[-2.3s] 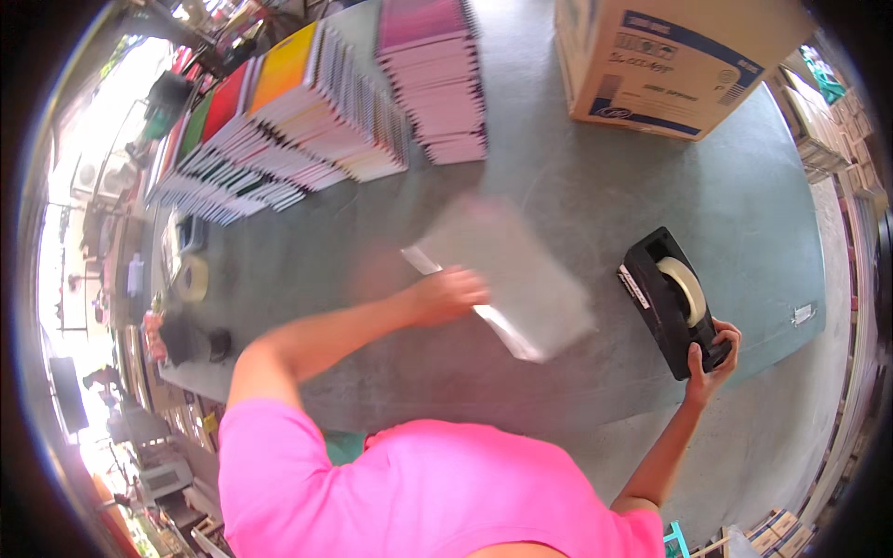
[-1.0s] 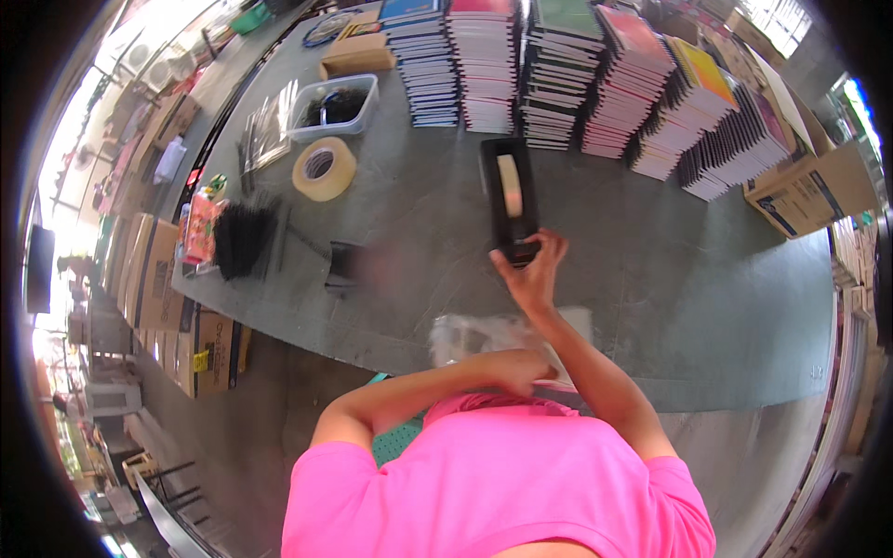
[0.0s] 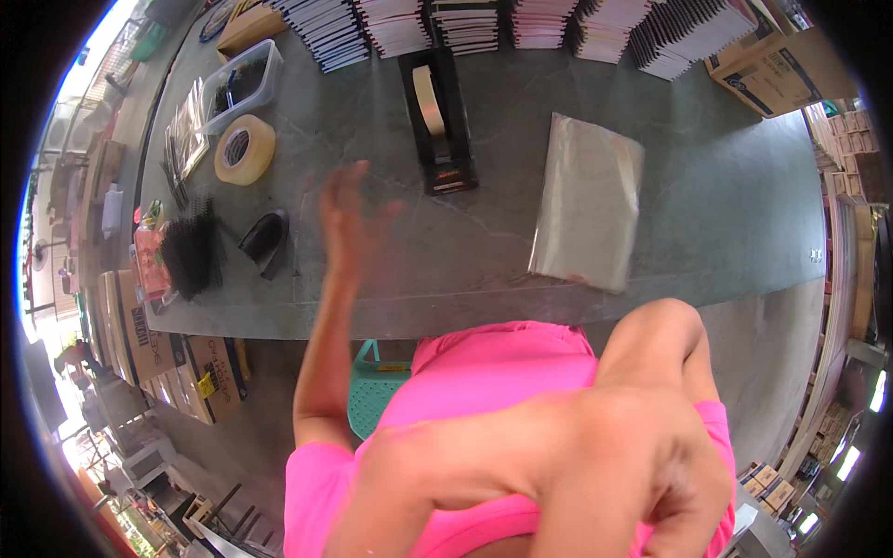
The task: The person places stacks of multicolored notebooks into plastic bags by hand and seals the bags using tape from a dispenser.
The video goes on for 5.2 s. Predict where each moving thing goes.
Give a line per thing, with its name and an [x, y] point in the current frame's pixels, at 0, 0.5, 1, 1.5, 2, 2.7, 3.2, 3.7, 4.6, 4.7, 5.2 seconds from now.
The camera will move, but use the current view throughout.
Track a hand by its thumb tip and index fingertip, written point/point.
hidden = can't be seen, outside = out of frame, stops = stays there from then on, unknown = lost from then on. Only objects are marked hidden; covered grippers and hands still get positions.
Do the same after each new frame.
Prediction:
black tape dispenser: [438, 120] [385, 138] [310, 143] [310, 143] [310, 143] [310, 143] [310, 143] [310, 143] [314, 129] [313, 132] [299, 126]
stack of clear plastic sheets: [587, 202] [587, 202] [561, 199] [565, 196] [608, 192] [623, 130] [639, 268] [491, 212] [439, 181] [441, 180] [423, 152]
left hand: [391, 205]/[360, 166] [411, 192]/[353, 181] [424, 192]/[396, 174] [521, 145]/[519, 139] [553, 136]/[558, 136] [613, 136]/[549, 33] [544, 170]/[545, 138] [431, 135]/[441, 127] [359, 168]/[295, 170] [362, 172]/[300, 172] outside
right hand: outside [602, 275]/[563, 237] [585, 184]/[585, 177] [637, 125]/[640, 110] [599, 136]/[581, 131] [583, 59]/[585, 41] [611, 141]/[593, 117] [557, 124]/[549, 103] [435, 225]/[420, 187] [436, 231]/[421, 197] [422, 191]/[417, 167]

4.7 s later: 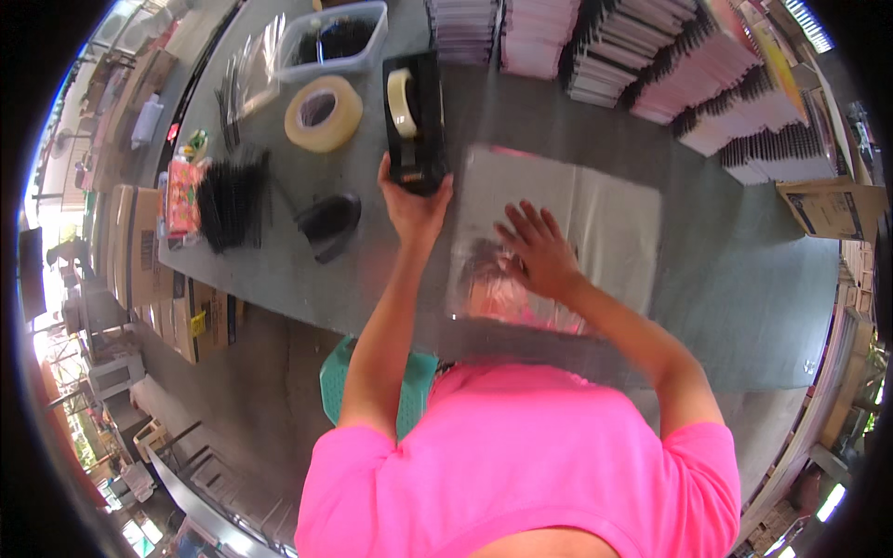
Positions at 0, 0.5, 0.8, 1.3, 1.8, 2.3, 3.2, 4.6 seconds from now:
stack of clear plastic sheets: [557, 243] [580, 237] stops
bundle of multicolored spiral notebooks: hidden hidden hidden [545, 86] [602, 100] [604, 159] [585, 276] [636, 221]
left hand: [452, 182]/[385, 158] outside outside outside outside [594, 59]/[624, 71] [625, 207]/[641, 200] [574, 145]/[563, 110]
right hand: [505, 263]/[500, 226] [514, 229]/[512, 201] [555, 136]/[532, 135] [554, 90]/[537, 80] [606, 112]/[586, 95] [638, 153]/[599, 129] [615, 250]/[604, 234] [654, 217]/[637, 200]

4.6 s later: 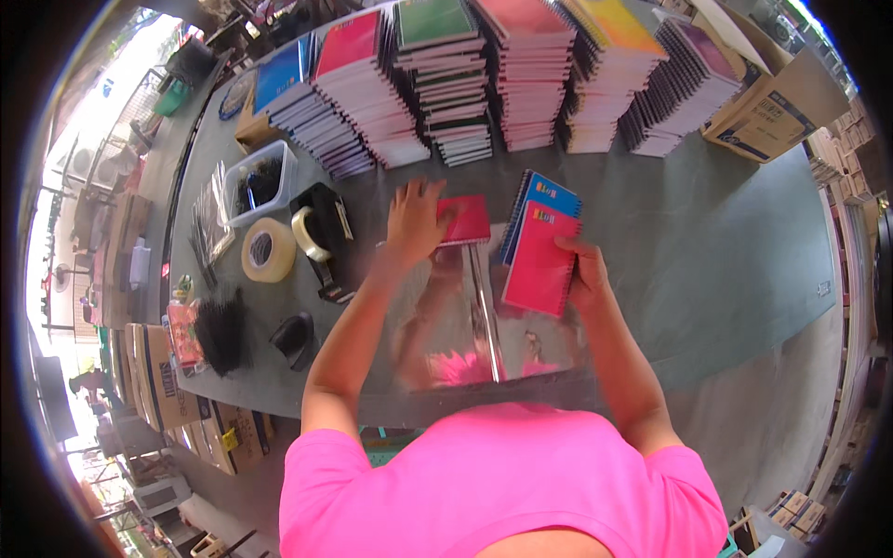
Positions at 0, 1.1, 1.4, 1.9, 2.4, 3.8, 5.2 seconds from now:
bundle of multicolored spiral notebooks: [541, 251] [543, 241] [516, 237] [545, 281] [575, 243] [624, 237] [625, 259]
left hand: [457, 209]/[439, 182] [498, 179]/[483, 164] [445, 42]/[443, 27] [521, 219]/[549, 225] outside [624, 279]/[644, 257] [617, 56]/[631, 45]
right hand: [554, 240]/[538, 230] [558, 223]/[539, 218] [524, 204]/[506, 202] [575, 236]/[539, 231] [592, 226]/[568, 220] [676, 212]/[623, 206] [650, 256]/[624, 239]

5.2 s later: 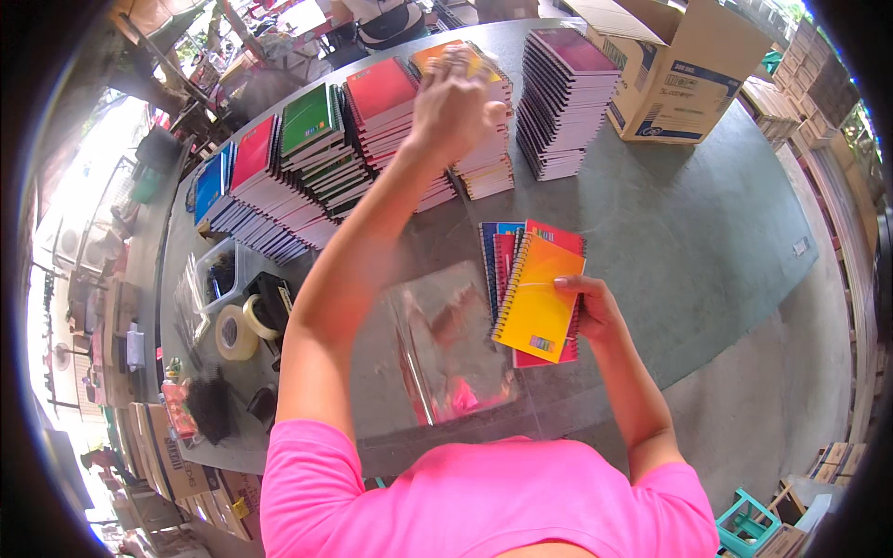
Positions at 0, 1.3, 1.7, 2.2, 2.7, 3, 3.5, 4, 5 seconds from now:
bundle of multicolored spiral notebooks: [537, 293] [583, 311] [583, 308] [402, 375] [444, 363] [435, 376] [420, 365] [436, 368] [433, 344]
left hand: [478, 97]/[493, 79] [601, 68]/[602, 57] [574, 383]/[579, 358] [410, 398]/[380, 355] [451, 391]/[423, 343] [451, 398]/[412, 337] [452, 386]/[413, 340] [451, 384]/[415, 345] [450, 365]/[419, 345]
right hand: [559, 285]/[536, 273] [598, 298]/[571, 292] [614, 286]/[574, 290] [436, 336]/[433, 288] [447, 392]/[460, 336] [448, 407]/[467, 316] [442, 404]/[443, 322] [435, 386]/[453, 335] [437, 342]/[474, 335]

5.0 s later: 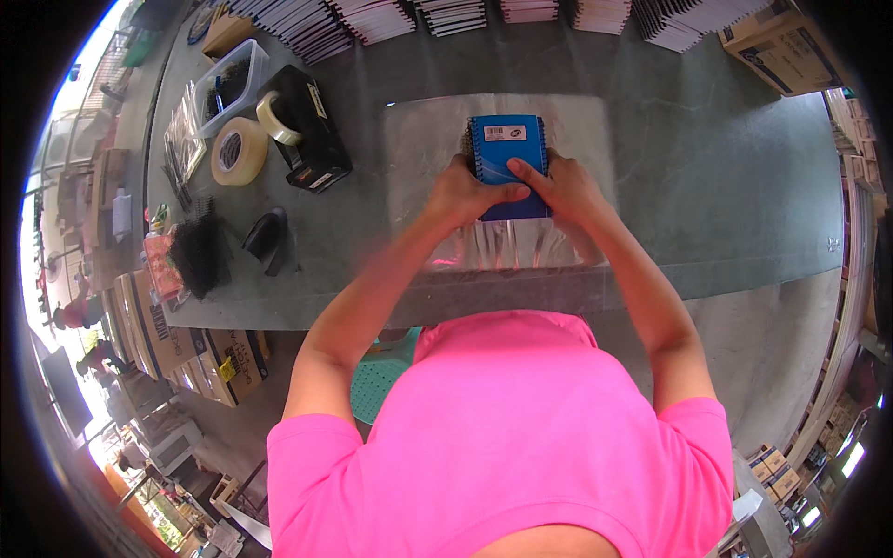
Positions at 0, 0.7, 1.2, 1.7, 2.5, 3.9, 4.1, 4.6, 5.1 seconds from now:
single clear plastic wrapping sheet: hidden hidden [558, 182] [559, 187] [537, 178] [509, 182] [506, 177] [486, 177] [501, 181]
left hand: [522, 196]/[475, 170] [555, 232]/[534, 220] [592, 247]/[577, 241] [585, 236]/[579, 235] [532, 171]/[512, 147] [546, 120]/[535, 104] [501, 77]/[501, 61] [427, 141]/[432, 128] [456, 185]/[453, 194]
right hand: [510, 166]/[541, 172] [549, 152]/[567, 175] [603, 207]/[610, 187] [590, 200]/[596, 196] [562, 187]/[571, 192] [507, 208]/[513, 186] [512, 239]/[514, 204] [524, 215]/[507, 165] [523, 211]/[499, 148]

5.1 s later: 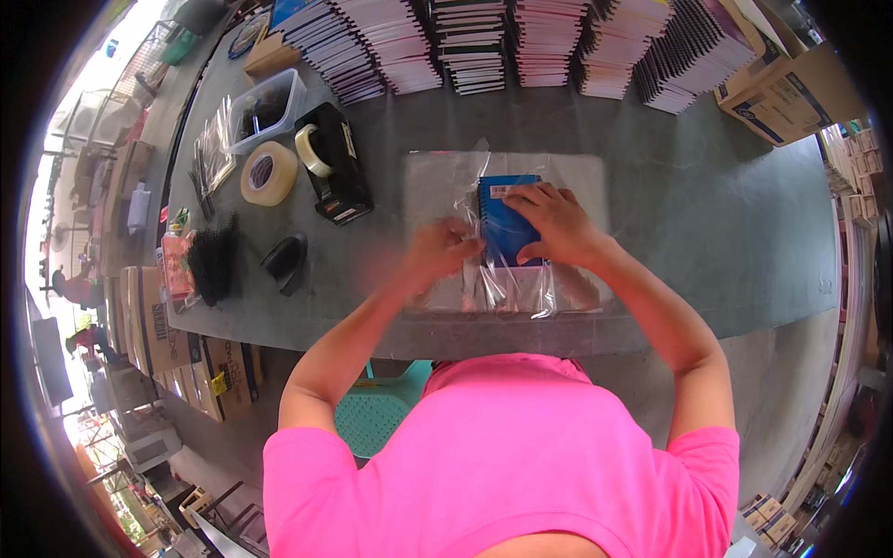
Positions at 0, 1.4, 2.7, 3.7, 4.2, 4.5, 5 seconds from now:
bundle of multicolored spiral notebooks: [511, 222] [509, 223] [517, 219] [510, 222] [507, 222] [526, 200] [518, 196]
single clear plastic wrapping sheet: [507, 232] [508, 227] [517, 228] [510, 230] [508, 230] [527, 202] [518, 202]
left hand: [466, 232]/[462, 240] [516, 250]/[497, 249] [365, 193]/[345, 191] [470, 191]/[464, 198] [499, 212]/[470, 186] [507, 226]/[473, 171] [530, 233]/[495, 172]
right hand: [524, 260]/[507, 202] [502, 170]/[505, 150] [528, 232]/[523, 170] [516, 238]/[518, 173] [520, 219]/[550, 159] [541, 217]/[560, 179] [519, 202]/[523, 168]

